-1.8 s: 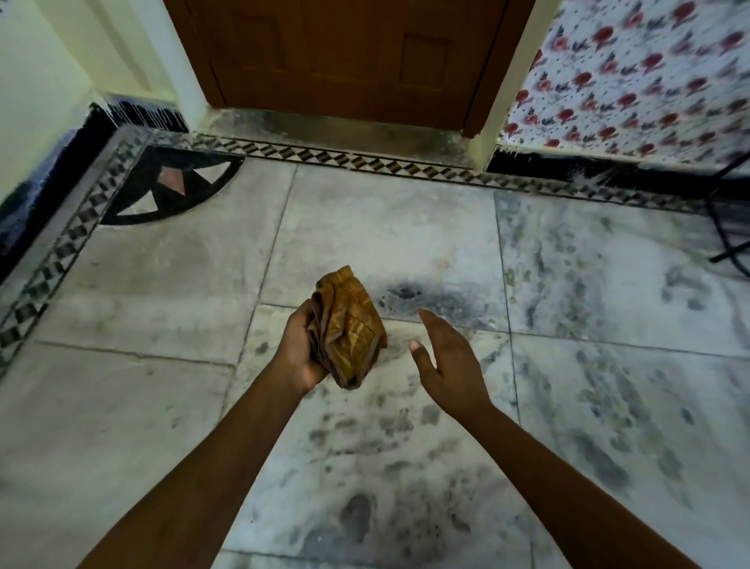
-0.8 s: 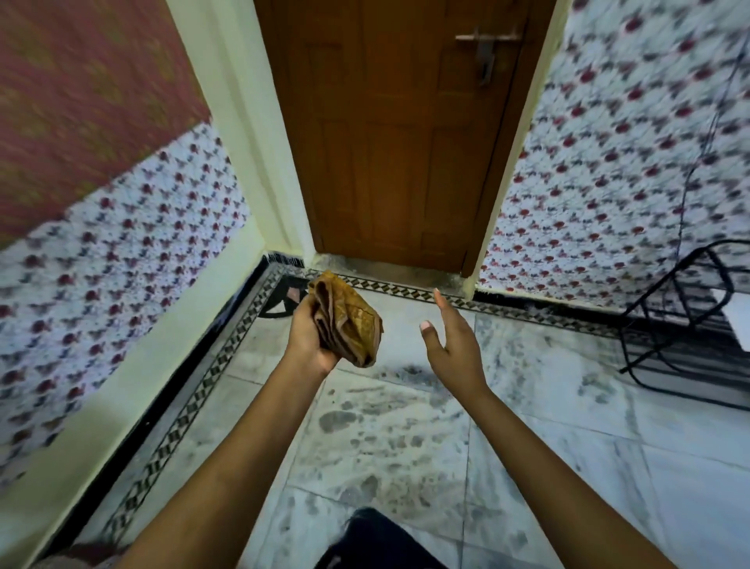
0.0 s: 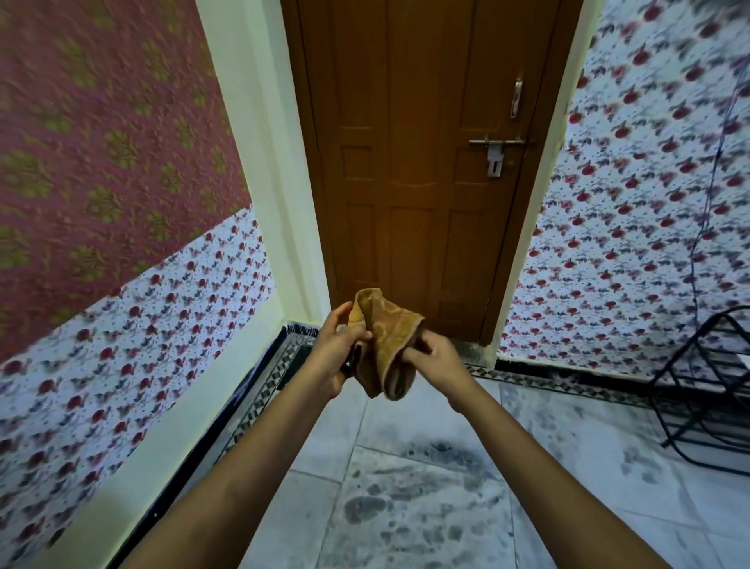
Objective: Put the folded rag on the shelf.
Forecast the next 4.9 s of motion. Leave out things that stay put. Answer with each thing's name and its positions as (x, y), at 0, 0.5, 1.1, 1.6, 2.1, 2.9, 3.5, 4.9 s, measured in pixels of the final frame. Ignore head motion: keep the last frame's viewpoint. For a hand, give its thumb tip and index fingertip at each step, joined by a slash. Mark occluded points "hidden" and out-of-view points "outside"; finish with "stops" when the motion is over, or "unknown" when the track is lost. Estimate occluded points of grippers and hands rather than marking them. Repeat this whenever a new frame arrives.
mustard-brown patterned rag: (386, 341) (373, 343) (426, 372) (412, 364) (382, 330) (406, 325) (427, 352) (422, 337)
left hand: (370, 333)/(359, 305) (342, 333)/(341, 321) (405, 306)/(399, 295) (375, 275)/(378, 270) (343, 240)/(343, 233) (337, 254)/(346, 257) (418, 267)/(411, 276) (418, 261)/(422, 275)
right hand: (397, 347)/(393, 331) (424, 324)/(424, 316) (419, 327)/(416, 315) (464, 327)/(453, 321) (448, 311)/(449, 316) (464, 287)/(459, 294) (419, 298)/(412, 284) (426, 291)/(419, 276)

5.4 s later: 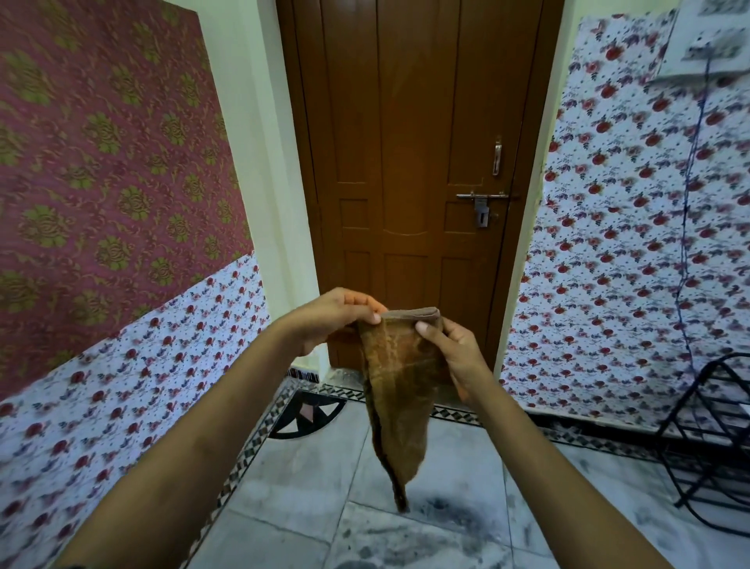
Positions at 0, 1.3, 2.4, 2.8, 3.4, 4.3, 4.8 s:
mustard-brown patterned rag: (400, 393) (370, 384) (384, 367) (387, 383) (429, 389) (713, 386) outside
left hand: (381, 315)/(393, 318) (321, 337)/(323, 330) (360, 347)/(364, 353) (370, 366)/(358, 362) (413, 368)/(394, 359) (698, 367)/(683, 363) outside
right hand: (416, 323)/(412, 320) (419, 356)/(419, 358) (399, 356)/(399, 357) (396, 371)/(404, 370) (440, 379)/(447, 376) (737, 378)/(733, 377) outside

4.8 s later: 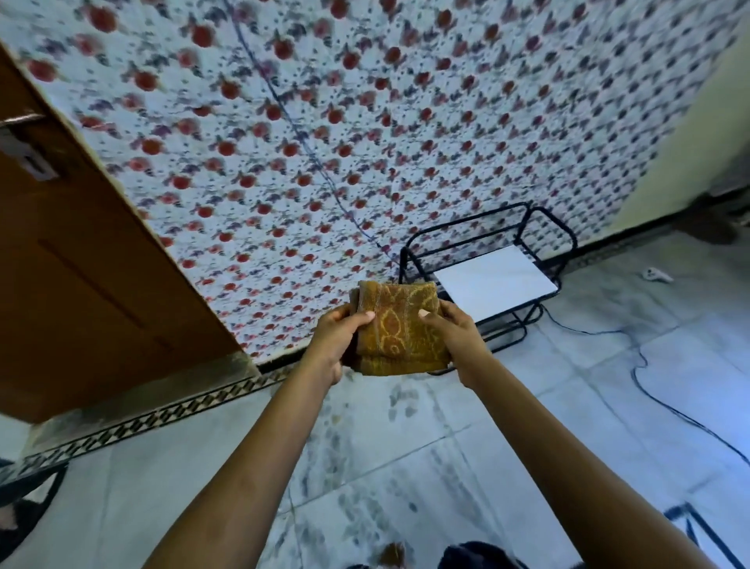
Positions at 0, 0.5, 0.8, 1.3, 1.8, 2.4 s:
mustard-brown patterned rag: (397, 328) (500, 248) (529, 222) (521, 220) (492, 263) (483, 270)
left hand: (374, 312)/(370, 311) (483, 238)/(478, 240) (511, 216)/(512, 214) (501, 220)/(502, 219) (480, 261)/(476, 264) (473, 272)/(462, 272)
right hand: (420, 308)/(421, 301) (522, 226)/(513, 232) (544, 201)/(535, 210) (533, 203)/(529, 208) (502, 253)/(498, 256) (495, 266)/(491, 260)

